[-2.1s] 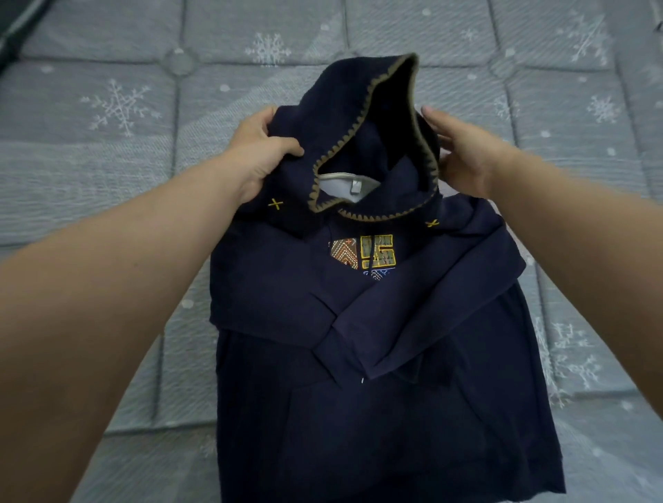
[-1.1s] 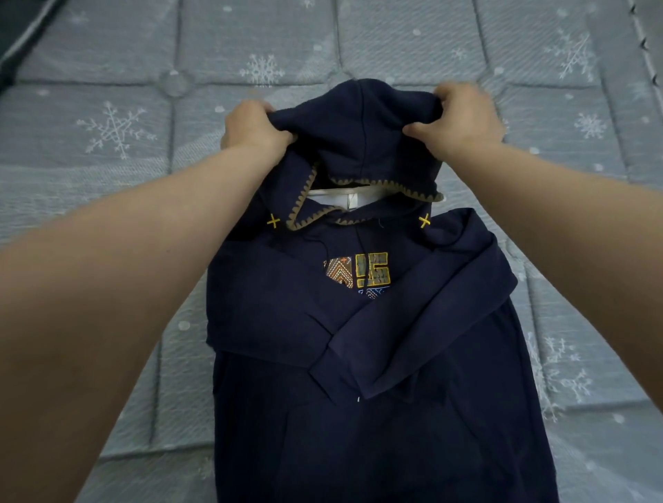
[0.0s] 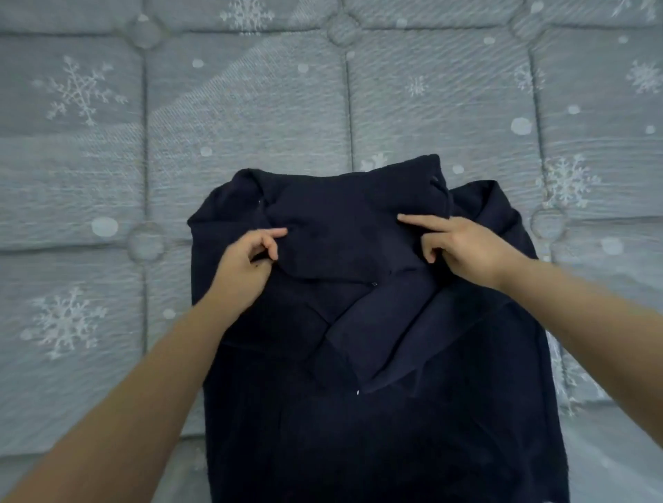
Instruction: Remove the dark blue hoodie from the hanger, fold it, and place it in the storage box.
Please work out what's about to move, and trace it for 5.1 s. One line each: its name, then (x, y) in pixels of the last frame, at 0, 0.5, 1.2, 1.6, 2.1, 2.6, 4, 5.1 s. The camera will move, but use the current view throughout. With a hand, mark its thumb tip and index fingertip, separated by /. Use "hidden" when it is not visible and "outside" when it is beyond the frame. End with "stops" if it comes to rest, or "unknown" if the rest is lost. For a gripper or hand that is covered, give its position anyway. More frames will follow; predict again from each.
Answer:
dark blue hoodie: (373, 337) (370, 343) (370, 348) (370, 350) (371, 350) (371, 352) (365, 341) (364, 355)
left hand: (262, 268)/(268, 258) (298, 208)/(288, 216) (276, 224)/(280, 225) (274, 238)/(268, 242) (269, 245)/(268, 237) (251, 212)/(253, 225) (362, 284)/(353, 245) (323, 288)/(320, 251)
right hand: (450, 246)/(432, 256) (423, 172)/(415, 199) (429, 197)/(419, 206) (440, 235)/(430, 228) (453, 215)/(445, 209) (443, 188)/(447, 208) (384, 279)/(392, 242) (358, 352)/(359, 344)

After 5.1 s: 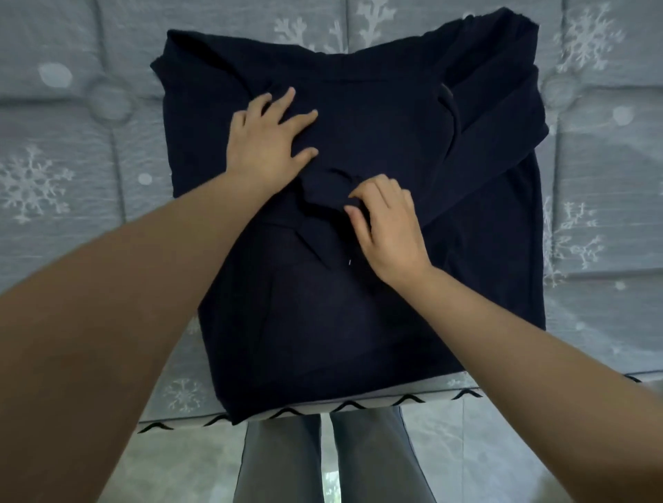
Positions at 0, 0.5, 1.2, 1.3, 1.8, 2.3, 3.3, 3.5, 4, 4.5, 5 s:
dark blue hoodie: (357, 216) (356, 216) (358, 219) (358, 223) (359, 230) (365, 227) (372, 226) (376, 225) (379, 230) (380, 246) (378, 297)
left hand: (314, 147)/(310, 106) (346, 203)/(327, 156) (351, 261)/(337, 211) (347, 272)/(336, 222) (323, 226)/(315, 229) (241, 100)/(247, 79) (178, 72)/(180, 49) (179, 68)/(179, 58) (239, 65)/(202, 76) (213, 98)/(199, 109) (210, 266)/(212, 240)
right hand: (352, 204)/(353, 199) (361, 193)/(373, 151) (366, 250)/(377, 214) (364, 261)/(373, 223) (399, 207)/(386, 175) (428, 111)/(422, 53) (482, 78)/(490, 48) (488, 72)/(493, 54) (480, 42)/(499, 32) (523, 88)/(546, 72) (521, 245)/(538, 222)

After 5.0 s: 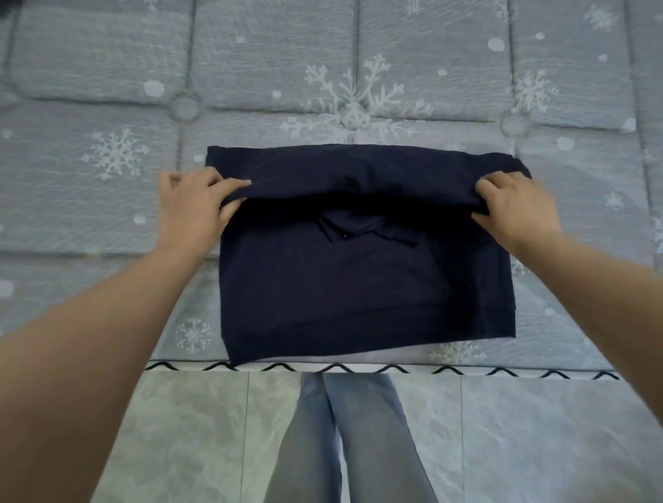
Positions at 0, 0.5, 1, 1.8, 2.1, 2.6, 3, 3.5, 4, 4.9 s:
dark blue hoodie: (365, 244) (361, 271) (365, 285) (366, 280) (366, 280) (362, 278) (358, 282) (361, 283) (379, 282) (369, 285)
left hand: (241, 196)/(245, 181) (243, 322)/(258, 302) (262, 371)/(259, 345) (314, 285)/(293, 257) (341, 260)/(312, 229) (365, 263)/(332, 233) (411, 316)/(401, 278) (450, 385)/(451, 335) (515, 353)/(492, 323) (485, 337)/(490, 314)
right hand: (480, 216)/(490, 197) (480, 317)/(485, 303) (476, 355)/(479, 331) (439, 294)/(456, 267) (359, 269)/(365, 235) (440, 261)/(453, 228) (419, 302)/(430, 269) (459, 359)/(448, 311) (516, 287)/(489, 264) (489, 228)/(490, 221)

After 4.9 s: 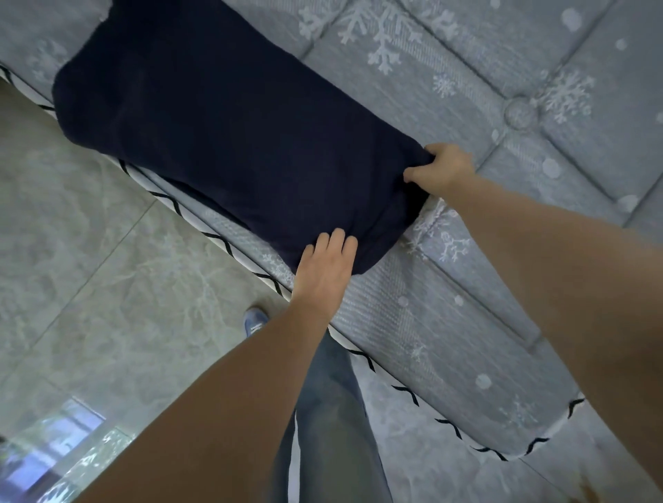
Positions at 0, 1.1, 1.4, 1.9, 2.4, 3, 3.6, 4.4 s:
dark blue hoodie: (243, 130) (159, 71) (123, 42) (122, 53) (161, 81) (147, 56) (171, 75) (174, 73)
left hand: (326, 274)/(344, 254) (212, 196)/(210, 166) (103, 128)/(102, 99) (19, 81)/(18, 65) (54, 97)/(56, 90) (147, 33)/outside (168, 23)/outside (200, 79)/(174, 49)
right hand: (407, 176)/(416, 173) outside outside outside outside outside (222, 42)/(241, 45) (204, 67)/(206, 29)

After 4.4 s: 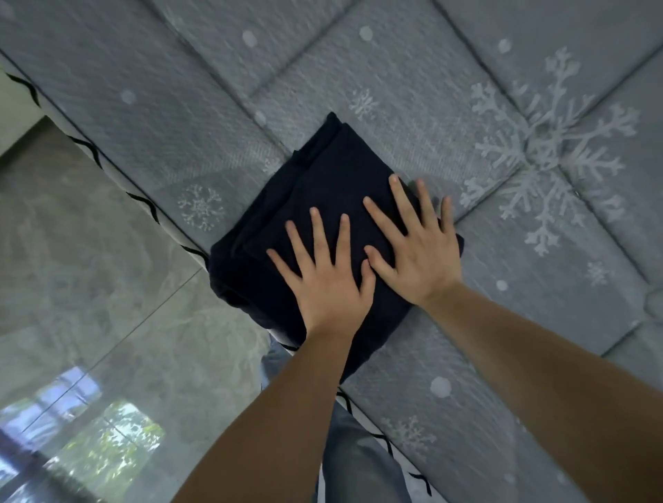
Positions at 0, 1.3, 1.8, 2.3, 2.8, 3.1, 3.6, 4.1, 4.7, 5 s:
dark blue hoodie: (334, 244) (331, 248) (331, 238) (331, 242) (321, 277) (317, 269) (308, 241) (294, 215) (297, 217) (298, 221)
left hand: (362, 258)/(338, 219) (313, 248)/(277, 206) (362, 267)/(343, 227) (373, 350)/(376, 289) (286, 371)/(291, 313) (263, 347)/(248, 294) (229, 252)/(208, 227) (212, 190)/(181, 153) (271, 196)/(255, 162) (253, 205)/(180, 195)
right hand: (368, 245)/(373, 199) (340, 216)/(341, 145) (363, 224)/(362, 174) (407, 236)/(431, 226) (386, 302)/(388, 301) (404, 268)/(401, 282) (371, 235)/(431, 163) (338, 162)/(371, 106) (313, 178)/(321, 136) (343, 176)/(394, 140)

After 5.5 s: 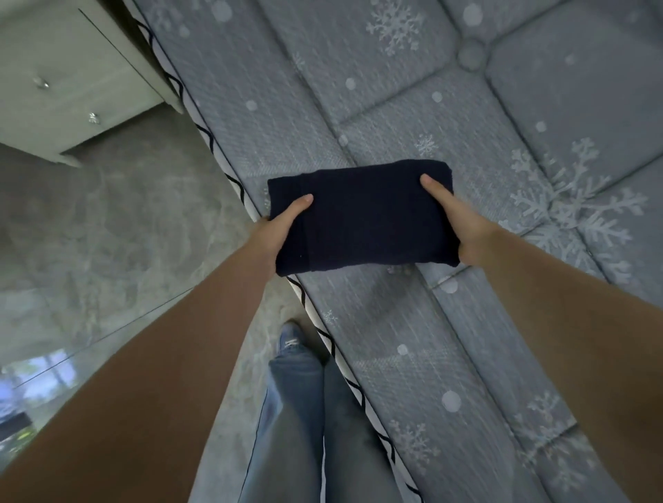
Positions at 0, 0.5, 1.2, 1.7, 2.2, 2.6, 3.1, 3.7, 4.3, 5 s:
dark blue hoodie: (363, 216) (304, 223) hidden hidden hidden hidden outside outside outside outside
left hand: (319, 197)/(304, 215) (203, 213)/(196, 222) unknown
right hand: (415, 176)/(412, 198) (392, 149)/(381, 168) unknown

